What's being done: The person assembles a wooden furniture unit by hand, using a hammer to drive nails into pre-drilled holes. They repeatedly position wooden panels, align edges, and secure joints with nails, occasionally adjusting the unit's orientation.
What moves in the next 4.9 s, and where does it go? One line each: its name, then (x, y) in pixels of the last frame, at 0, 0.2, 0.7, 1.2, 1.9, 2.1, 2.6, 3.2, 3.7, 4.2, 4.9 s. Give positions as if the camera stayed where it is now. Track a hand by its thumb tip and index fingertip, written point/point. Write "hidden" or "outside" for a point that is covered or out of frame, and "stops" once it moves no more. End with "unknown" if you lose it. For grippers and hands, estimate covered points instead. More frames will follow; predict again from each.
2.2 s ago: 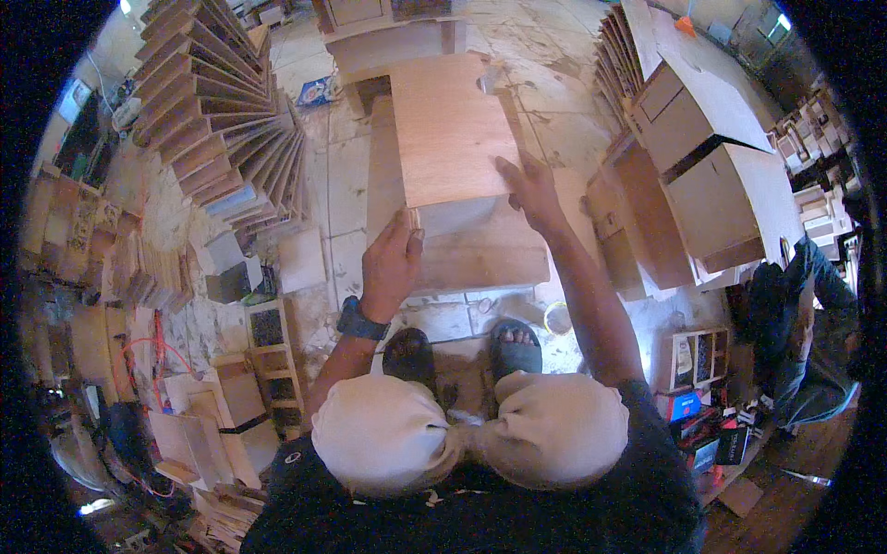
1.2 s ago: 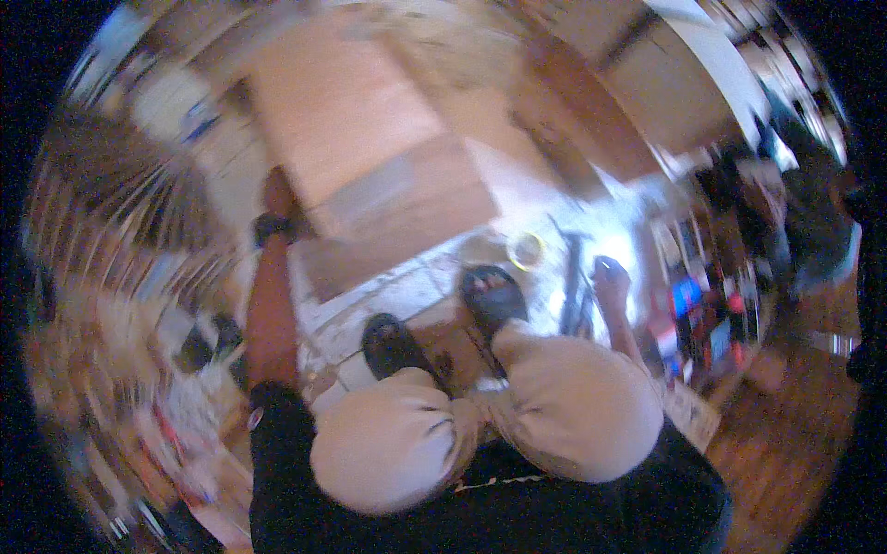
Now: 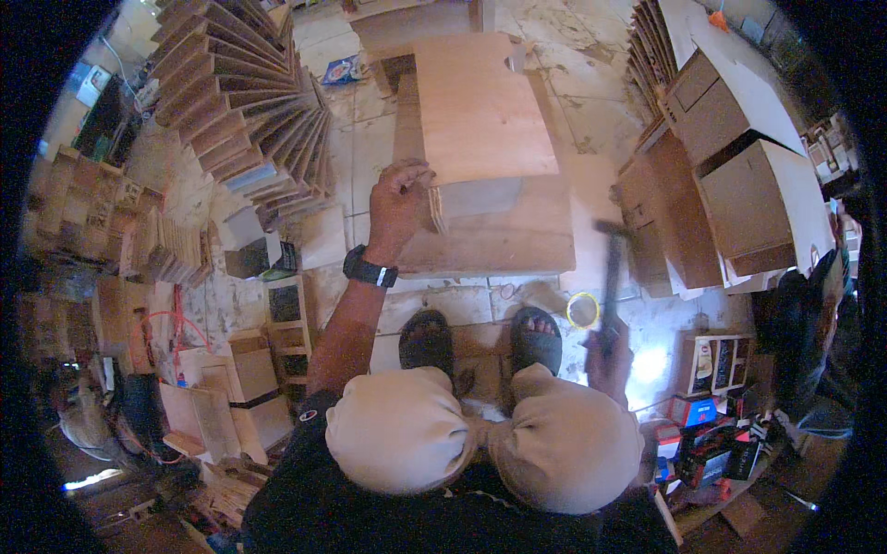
dark-handled hammer: (610, 280) (529, 221) (503, 205) (501, 196) (508, 197) (512, 197) (503, 190) (487, 202) (542, 196) (590, 280) (581, 275)
left hand: (427, 180)/(428, 173) (432, 180)/(433, 174) (437, 184)/(437, 178) (434, 184)/(438, 178) (467, 186)/(445, 159) (471, 183)/(448, 154) (475, 186)/(452, 157) (473, 187)/(451, 157) (471, 190)/(444, 155) (324, 332)/(317, 328) (294, 314)/(290, 308)
right hand: (593, 337)/(605, 320) (543, 289)/(553, 249) (526, 270)/(530, 232) (526, 265)/(528, 223) (532, 268)/(535, 222) (537, 263)/(539, 216) (537, 249)/(534, 200) (525, 263)/(519, 209) (554, 268)/(561, 227) (579, 321)/(587, 300) (574, 319)/(581, 300)

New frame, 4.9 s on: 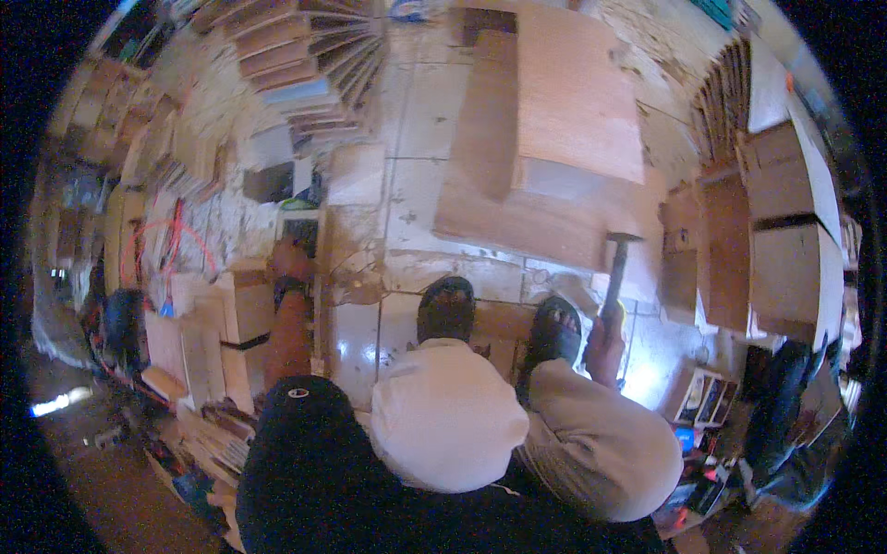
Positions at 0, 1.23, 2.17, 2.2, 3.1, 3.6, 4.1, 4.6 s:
dark-handled hammer: (615, 280) (611, 279) (615, 288) (614, 288) (612, 274) (643, 242) (628, 216) (634, 215)
small metal nail: hidden hidden hidden hidden hidden (452, 126) (601, 159) (600, 161)
left hand: (304, 250)/(300, 242) (284, 184)/(284, 180) (255, 190)/(257, 187) (253, 190)/(256, 188) (477, 165)/(484, 158) (466, 136)/(464, 120) (598, 156)/(608, 148) (595, 158)/(609, 147)
right hand: (600, 321)/(610, 305) (590, 323)/(612, 303) (593, 331)/(613, 311) (593, 332)/(614, 311) (592, 318)/(607, 302) (622, 301)/(644, 272) (613, 280)/(635, 249) (621, 283)/(646, 246)

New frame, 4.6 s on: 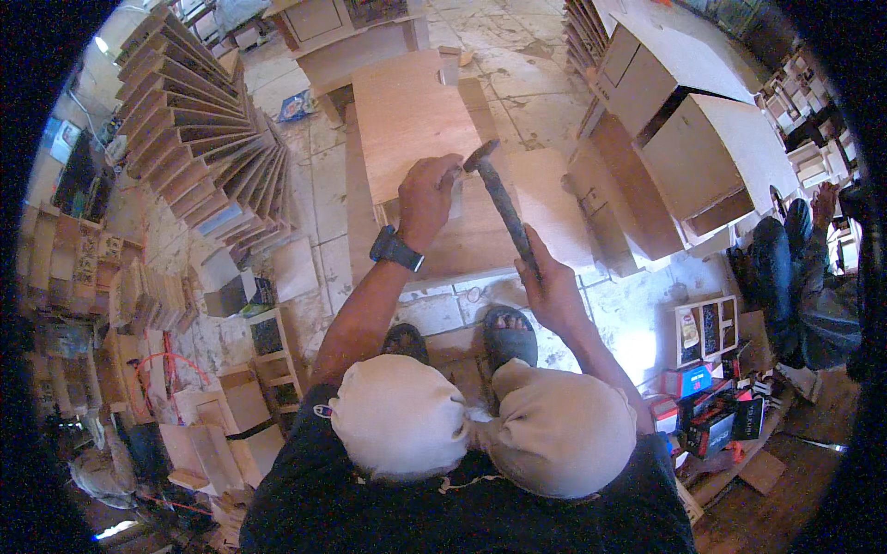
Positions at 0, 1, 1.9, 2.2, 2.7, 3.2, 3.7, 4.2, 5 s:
dark-handled hammer: (503, 202) (526, 197) (503, 181) (532, 199) (532, 254) (507, 260) (510, 256) (511, 260) (523, 256)
left hand: (451, 174)/(457, 158) (446, 185)/(444, 156) (445, 187)/(448, 151) (441, 192)/(440, 150) (406, 225)/(385, 201) (355, 229)/(347, 214) (373, 215)/(365, 206) (374, 223)/(373, 213) (384, 215)/(382, 209)
right hand: (520, 266)/(529, 223) (528, 260)/(544, 222) (524, 252)/(532, 208) (533, 263)/(554, 220) (532, 304)/(542, 278) (501, 305)/(511, 283) (504, 304)/(517, 278) (508, 307)/(518, 286) (522, 300)/(528, 277)

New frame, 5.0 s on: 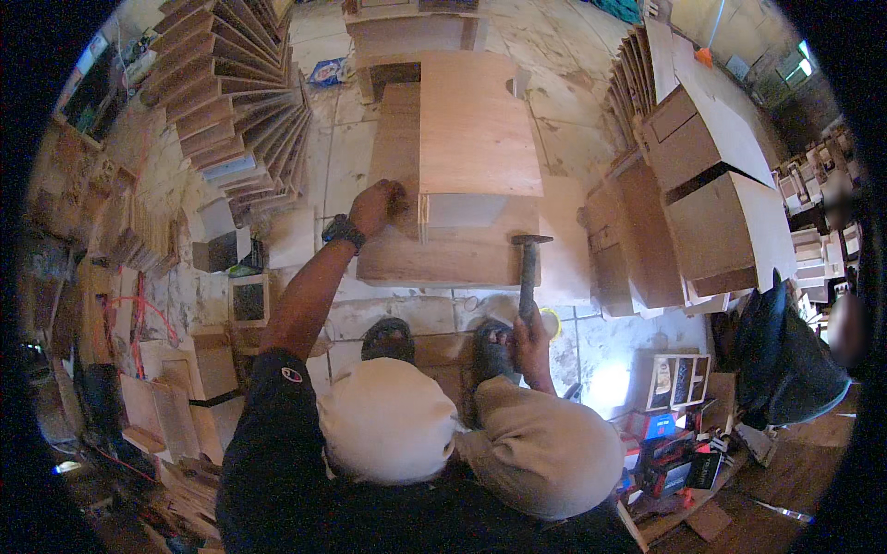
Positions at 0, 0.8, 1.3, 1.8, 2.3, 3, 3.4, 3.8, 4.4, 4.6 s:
plywood furniture unit: (475, 136) (475, 136) (475, 136) (475, 136) (475, 136) (475, 136) (475, 136) (466, 153) (467, 176) (471, 182)
dark-handled hammer: (528, 277) (543, 269) (505, 228) (506, 227) (509, 204) (523, 188) (493, 220) (565, 276) (559, 266) (542, 235)
left hand: (399, 204)/(398, 197) (390, 196)/(393, 189) (452, 186)/(457, 179) (460, 189)/(459, 182) (461, 190)/(462, 184) (448, 193)/(458, 153) (449, 196)/(458, 155) (408, 211)/(394, 186) (505, 273)/(514, 275) (433, 262)/(434, 271)
right hand: (518, 319)/(527, 298) (530, 316)/(544, 292) (515, 298)/(531, 255) (514, 298)/(532, 255) (527, 292)/(546, 240) (531, 284)/(551, 234) (521, 297)/(525, 253) (555, 329)/(571, 303) (553, 309)/(561, 291) (542, 271)/(544, 261)

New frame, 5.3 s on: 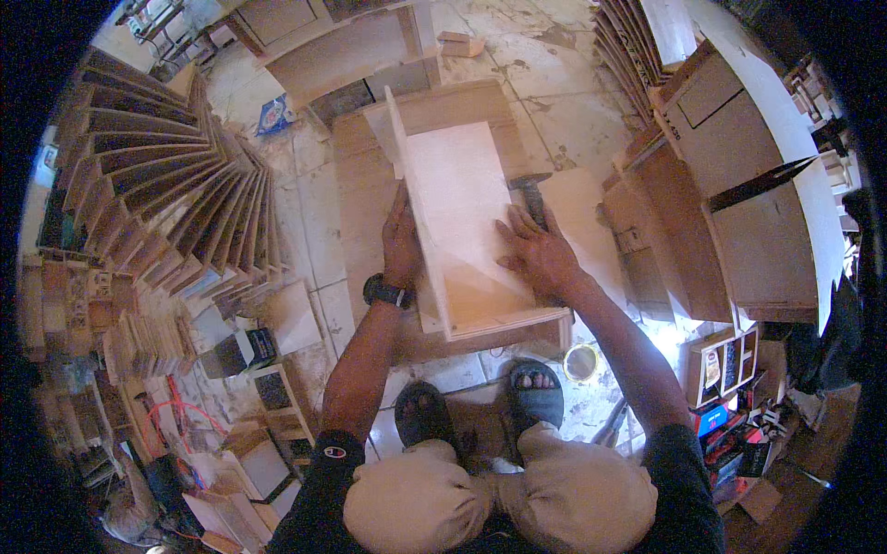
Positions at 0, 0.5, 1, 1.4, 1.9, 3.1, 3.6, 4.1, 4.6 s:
small flat glue spreader: hidden hidden hidden hidden hidden (622, 349) (537, 309) (454, 344) (476, 144)
left hand: (411, 198)/(411, 176) (421, 200)/(423, 180) (421, 198)/(425, 185) (411, 191)/(409, 179) (516, 404)/(532, 374) (559, 379)/(563, 325) (483, 443)/(493, 409) (448, 538)/(456, 510) (455, 530)/(454, 511)
right hand: (503, 262)/(500, 222) (501, 261)/(499, 220) (591, 268)/(594, 252) (583, 372)/(582, 361) (579, 379)/(569, 365) (624, 368)/(614, 370) (539, 349)/(547, 319) (485, 378)/(472, 356) (508, 165)/(492, 151)

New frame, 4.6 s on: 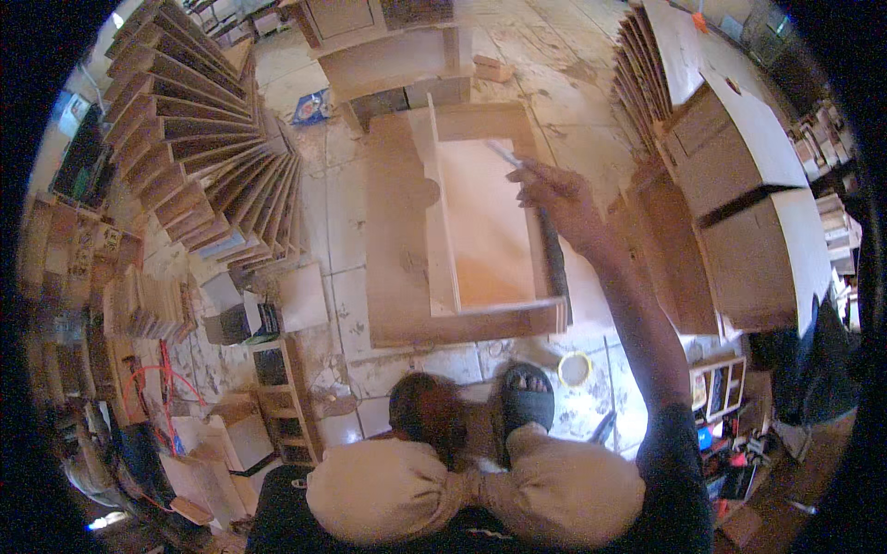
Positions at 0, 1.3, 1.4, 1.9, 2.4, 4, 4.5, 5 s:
notched plywood panel: (585, 277) (585, 277) (585, 277) (585, 277) (585, 277) (585, 277) (587, 266) (573, 184)
small flat glue spreader: (503, 152) (455, 244) (474, 282) (482, 250) (459, 195) (599, 346) hidden hidden
left hand: (449, 500)/(448, 482) (483, 474)/(476, 470) (481, 477)/(475, 473) (468, 502)/(463, 493) (453, 507)/(447, 499) (445, 430)/(447, 417) (469, 400)/(475, 384) (549, 282)/(542, 266)
right hand: (528, 172)/(515, 161) (489, 254)/(469, 242) (502, 279)/(480, 266) (519, 263)/(502, 245) (492, 210)/(480, 191) (582, 353)/(599, 343) (614, 305)/(619, 305) (597, 366)/(612, 351)

